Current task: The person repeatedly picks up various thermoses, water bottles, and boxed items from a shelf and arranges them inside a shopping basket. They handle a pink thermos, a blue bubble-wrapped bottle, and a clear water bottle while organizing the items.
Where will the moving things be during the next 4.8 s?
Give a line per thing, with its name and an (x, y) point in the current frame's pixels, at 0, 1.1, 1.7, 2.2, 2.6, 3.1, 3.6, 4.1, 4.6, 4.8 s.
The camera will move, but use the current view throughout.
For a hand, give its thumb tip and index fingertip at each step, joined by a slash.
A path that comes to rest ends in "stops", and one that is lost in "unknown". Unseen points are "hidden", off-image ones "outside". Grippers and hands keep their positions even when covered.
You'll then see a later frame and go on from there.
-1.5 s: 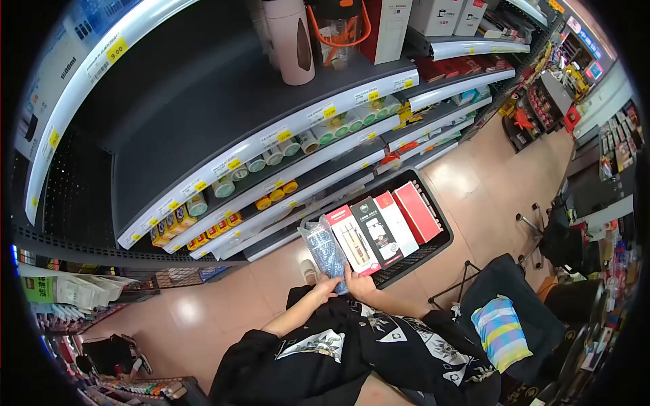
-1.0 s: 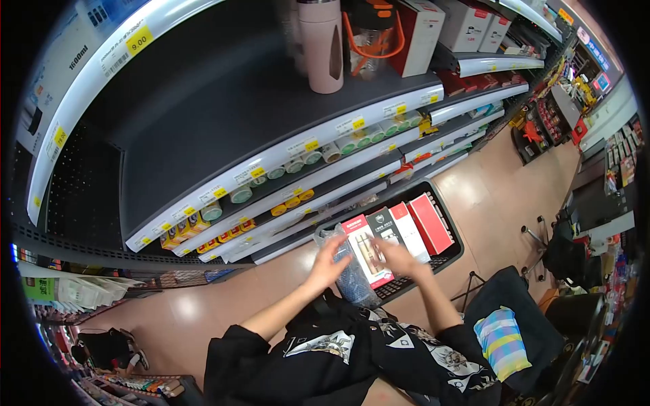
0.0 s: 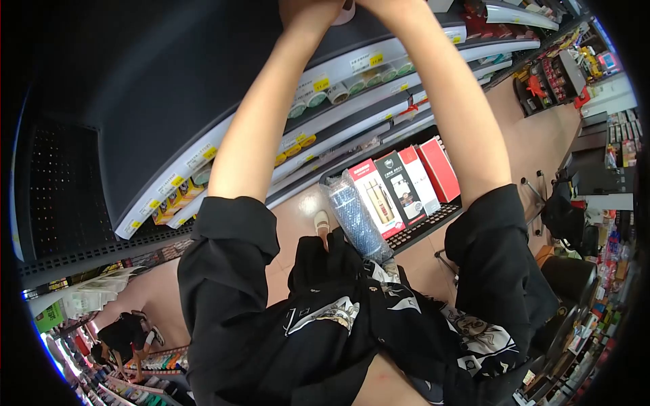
pink thermos: (343, 8) (393, 203) (377, 208) (379, 207) (381, 207) stops
left hand: outside (404, 207)/(392, 199) (369, 220)/(329, 209) (368, 213)/(328, 209) (364, 211)/(325, 218) (366, 127)/(309, 102) outside outside outside outside
right hand: outside (390, 226)/(406, 170) (370, 220)/(384, 185) (372, 220)/(388, 184) (379, 217)/(389, 184) (384, 170)/(386, 135) outside outside outside outside

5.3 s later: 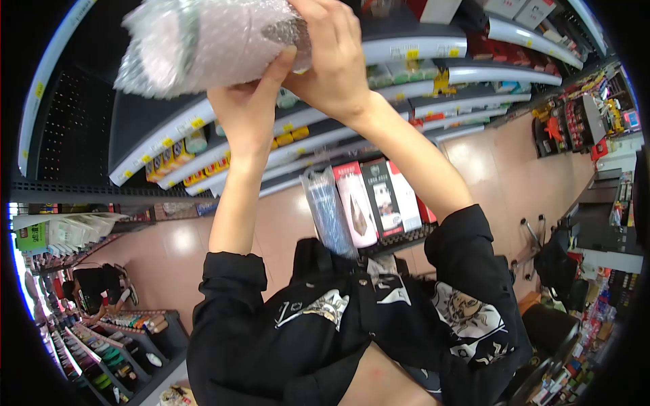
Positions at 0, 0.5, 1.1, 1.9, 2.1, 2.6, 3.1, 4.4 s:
pink bubble-wrapped bottle: (218, 43) (386, 176) (378, 198) (383, 199) stops
cream bubble-wrapped bottle: hidden hidden hidden hidden outside outside outside (314, 83)
left hand: (292, 57)/(260, 31) (396, 207)/(371, 186) (369, 214)/(365, 207) (342, 196)/(335, 185) (332, 140)/(326, 123) outside outside (332, 87)/(315, 65)
right hand: (274, 60)/outside (378, 202)/(402, 175) (372, 210)/(390, 191) (390, 193)/(397, 183) (390, 182)/(400, 169) (314, 46)/(325, 4) outside (345, 152)/(396, 69)

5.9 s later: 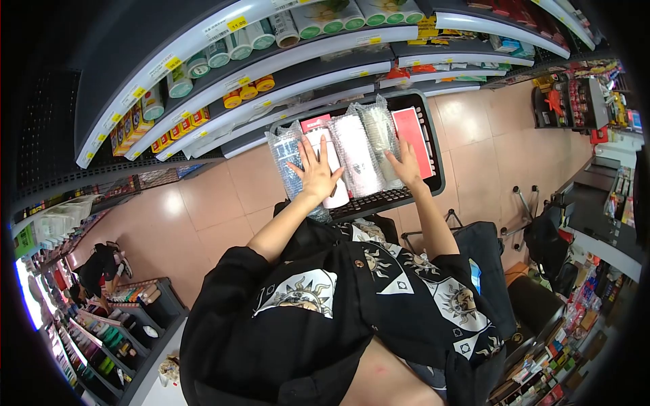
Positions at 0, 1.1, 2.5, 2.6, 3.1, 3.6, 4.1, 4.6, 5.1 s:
clear bottle with orange handle: hidden outside (415, 135) (414, 134) (416, 136) (416, 138) (427, 134) stops

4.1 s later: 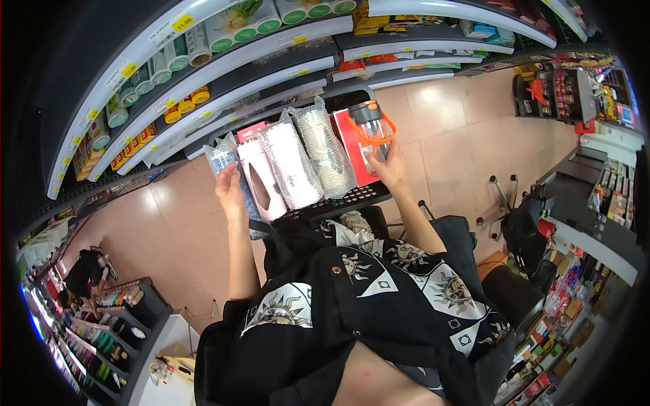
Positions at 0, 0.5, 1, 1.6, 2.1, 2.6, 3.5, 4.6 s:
left hand: (236, 173)/(234, 164) (246, 168)/(246, 161) (260, 168)/(259, 161) (240, 168)/(239, 159) unknown
right hand: (366, 157)/(392, 136) (370, 154)/(394, 137) (368, 153)/(387, 136) (373, 155)/(403, 130) (372, 159)/(412, 127) (381, 148)/(418, 120) unknown

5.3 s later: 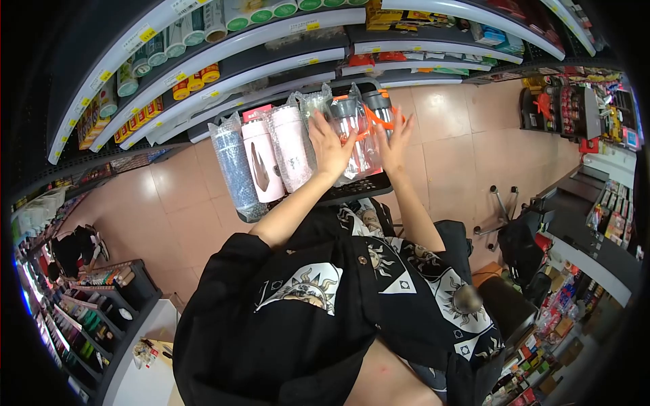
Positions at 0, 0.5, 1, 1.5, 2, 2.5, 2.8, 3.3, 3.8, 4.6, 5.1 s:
clear bottle with orange handle: (381, 122) (382, 120) (382, 122) (382, 124) (380, 123) (381, 124) (376, 125) (375, 129) (376, 130) (377, 130) (372, 134)
left hand: (357, 132)/(313, 112) (366, 141)/(343, 106) (366, 144)/(345, 108) (356, 145)/(337, 111) (361, 150)/(352, 117) (369, 155)/(354, 116) (361, 153)/(345, 125) (360, 152)/(345, 124) (360, 150)/(342, 121) (351, 144)/(330, 112) (331, 146)/(316, 121)
right hand: (373, 129)/(395, 106) (374, 129)/(396, 110) (390, 128)/(403, 118) (385, 125)/(399, 117) (395, 124)/(406, 116) (371, 140)/(403, 115) (367, 141)/(399, 126) (367, 144)/(392, 127) (368, 145)/(392, 128) (380, 143)/(395, 128) (416, 139)/(418, 129)

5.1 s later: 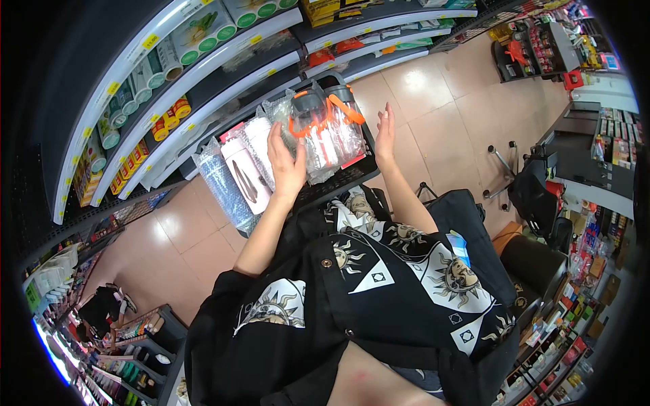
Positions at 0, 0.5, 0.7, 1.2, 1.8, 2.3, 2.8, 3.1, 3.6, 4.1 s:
tall white and red box: hidden hidden hidden hidden hidden outside (175, 82) (235, 172) (257, 170) (253, 171)
left hand: (300, 141)/(279, 123) (254, 168)/(231, 156) (217, 180)/(213, 169) (200, 149)/(180, 129) unknown
right hand: (385, 113)/(386, 104) (379, 135)/(387, 120) (356, 141)/(368, 118) (304, 76)/(318, 29) unknown

